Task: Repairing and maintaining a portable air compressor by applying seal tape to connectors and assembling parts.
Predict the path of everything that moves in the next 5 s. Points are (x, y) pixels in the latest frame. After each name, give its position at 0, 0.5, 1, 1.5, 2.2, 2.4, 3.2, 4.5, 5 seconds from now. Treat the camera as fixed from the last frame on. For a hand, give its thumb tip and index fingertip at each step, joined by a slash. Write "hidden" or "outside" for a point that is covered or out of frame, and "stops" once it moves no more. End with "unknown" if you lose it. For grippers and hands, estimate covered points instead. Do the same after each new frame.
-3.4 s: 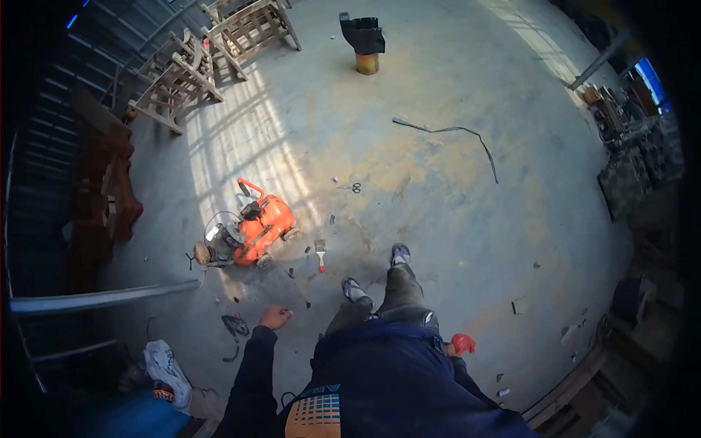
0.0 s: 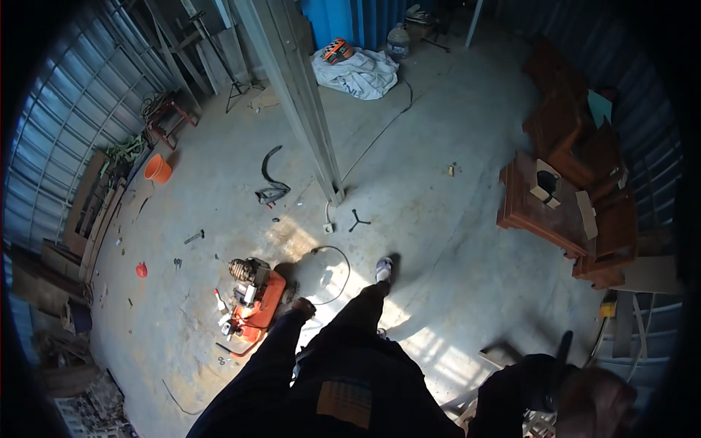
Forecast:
left hand: (315, 314)/(312, 317) (368, 202)/(362, 207) (400, 129)/(396, 130) (405, 107)/(405, 108) (422, 68)/(421, 72) (434, 68)/(435, 72) (474, 81)/(475, 85) (463, 92)/(464, 96) (428, 92)/(429, 96)

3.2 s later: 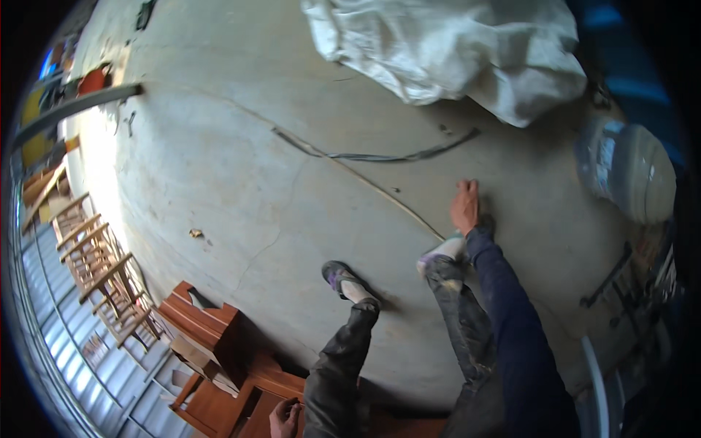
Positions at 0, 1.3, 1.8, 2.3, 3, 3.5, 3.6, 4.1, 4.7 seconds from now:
left hand: (298, 406)/(295, 399) (205, 363)/(213, 357) (124, 283)/(137, 281) (57, 184)/(69, 185) unknown
right hand: (458, 193)/(459, 183) (217, 158)/(236, 154) (128, 74)/(135, 70) (128, 66)/(133, 60) unknown

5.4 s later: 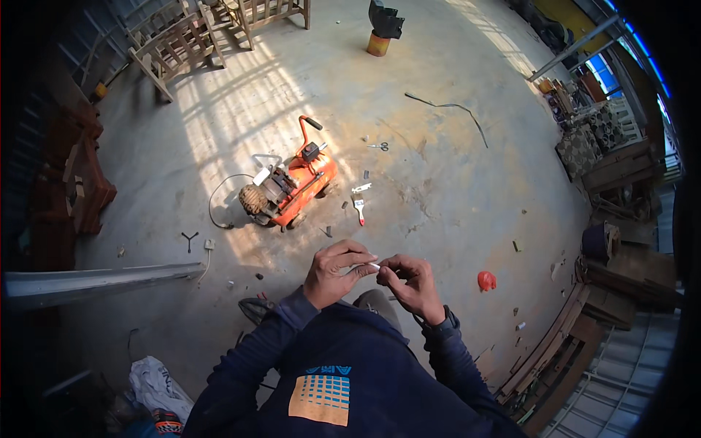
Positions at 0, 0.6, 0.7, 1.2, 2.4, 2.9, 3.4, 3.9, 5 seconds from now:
small white and yellowish piece of seal material: (373, 266) (420, 152) (430, 137) (424, 130) (343, 174) (308, 168) (314, 159) (312, 162) (308, 166)
left hand: (372, 268)/(373, 260) (416, 160)/(422, 148) (428, 144)/(432, 132) (425, 140)/(427, 126) (340, 178)/(339, 178) (310, 172)/(307, 172) (315, 161)/(310, 161) (312, 166)/(309, 164) (309, 168)/(302, 167)
right hand: (384, 270)/(379, 271) (425, 153)/(420, 163) (432, 137)/(429, 147) (427, 130)/(423, 138) (344, 162)/(341, 164) (313, 168)/(308, 168) (316, 157)/(313, 157) (315, 161)/(312, 162) (311, 165)/(306, 165)

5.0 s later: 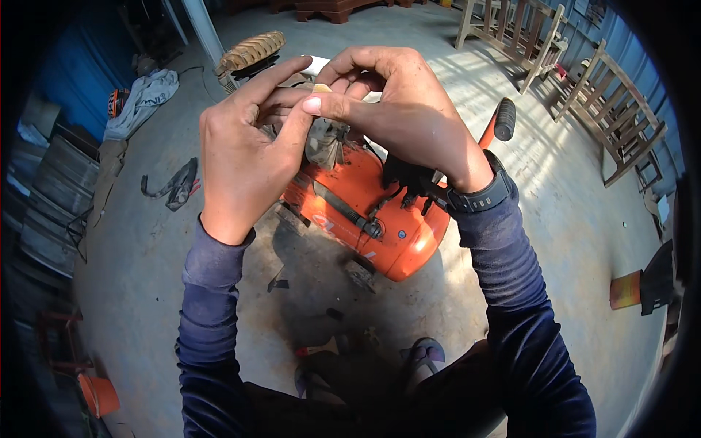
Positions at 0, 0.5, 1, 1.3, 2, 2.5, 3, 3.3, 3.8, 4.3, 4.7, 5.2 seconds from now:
small white and yellowish piece of seal material: (321, 90) (310, 97) (302, 107) (323, 104) (332, 112) (366, 233) (366, 261) hidden hidden hidden hidden hidden
left hand: (308, 95)/(305, 68) (294, 99)/(298, 71) (288, 102)/(297, 79) (210, 168)/(217, 159) (334, 124)/(330, 108) (359, 229)/(362, 232) (360, 261)/(365, 264) (314, 285)/(311, 279) (319, 267)/(313, 254) (358, 233)/(360, 221) (364, 220)/(369, 210) (361, 222)/(369, 214)
right hand: (320, 93)/(329, 91) (312, 99)/(299, 81) (321, 100)/(312, 92) (335, 99)/(331, 92) (345, 118)/(333, 109) (377, 236)/(373, 230) (373, 261)/(375, 263) (390, 236)/(389, 240) (397, 210)/(395, 216) (390, 219)/(388, 222) (384, 224)/(383, 220) (388, 232)/(385, 226)

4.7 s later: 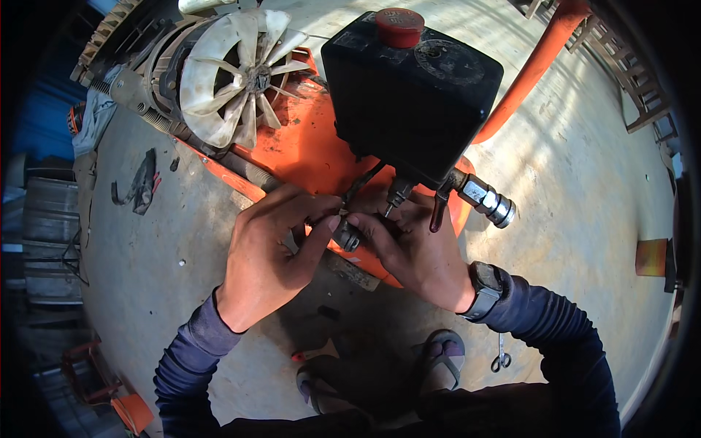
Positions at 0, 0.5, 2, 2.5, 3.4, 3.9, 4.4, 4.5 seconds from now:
left hand: (325, 224)/(331, 205) (323, 225)/(334, 211) (320, 215)/(335, 205) (326, 216)/(340, 205) (357, 194)/(348, 187) (350, 202)/(346, 191) (328, 200)/(324, 195) (324, 196)/(321, 193)
right hand: (362, 222)/(359, 212) (370, 232)/(364, 224) (371, 224)/(372, 215) (370, 228)/(364, 217) (368, 208)/(370, 199) (368, 207)/(369, 199) (455, 267)/(452, 260) (508, 283)/(503, 284)

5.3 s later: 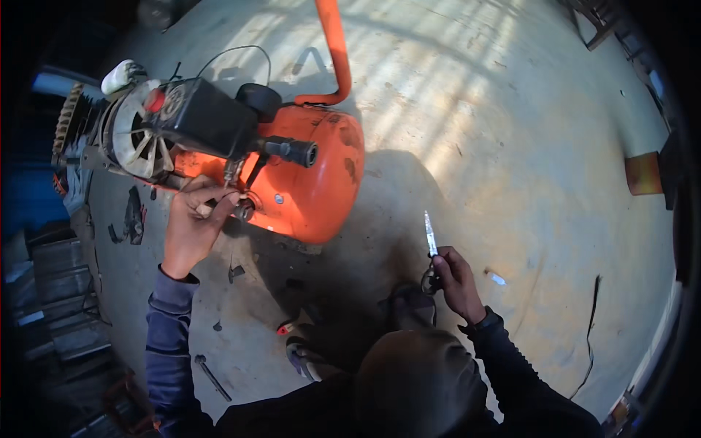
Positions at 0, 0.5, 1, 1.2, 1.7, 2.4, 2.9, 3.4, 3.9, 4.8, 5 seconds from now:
metal scissors: (433, 250) (414, 266) (423, 267) (429, 273) (438, 277) (426, 260) (424, 266) (441, 265) (342, 244) (235, 206) (235, 209)
left hand: (229, 200)/(227, 193) (211, 197)/(210, 194) (210, 193)/(210, 190) (215, 195)/(215, 192) (220, 198)/(219, 192) (218, 195)/(218, 191) (221, 198)/(223, 195) (228, 195)/(231, 192) (222, 203)/(225, 198) (226, 195)/(226, 191) (223, 196)/(226, 193)
right hand: (434, 260)/(430, 264) (410, 287)/(414, 273) (417, 284)/(423, 275) (423, 287)/(429, 278) (430, 297)/(436, 280) (425, 274)/(428, 265) (426, 284)/(427, 283) (441, 277)/(444, 277) (394, 247)/(386, 241) (321, 189)/(277, 182) (316, 190)/(283, 184)

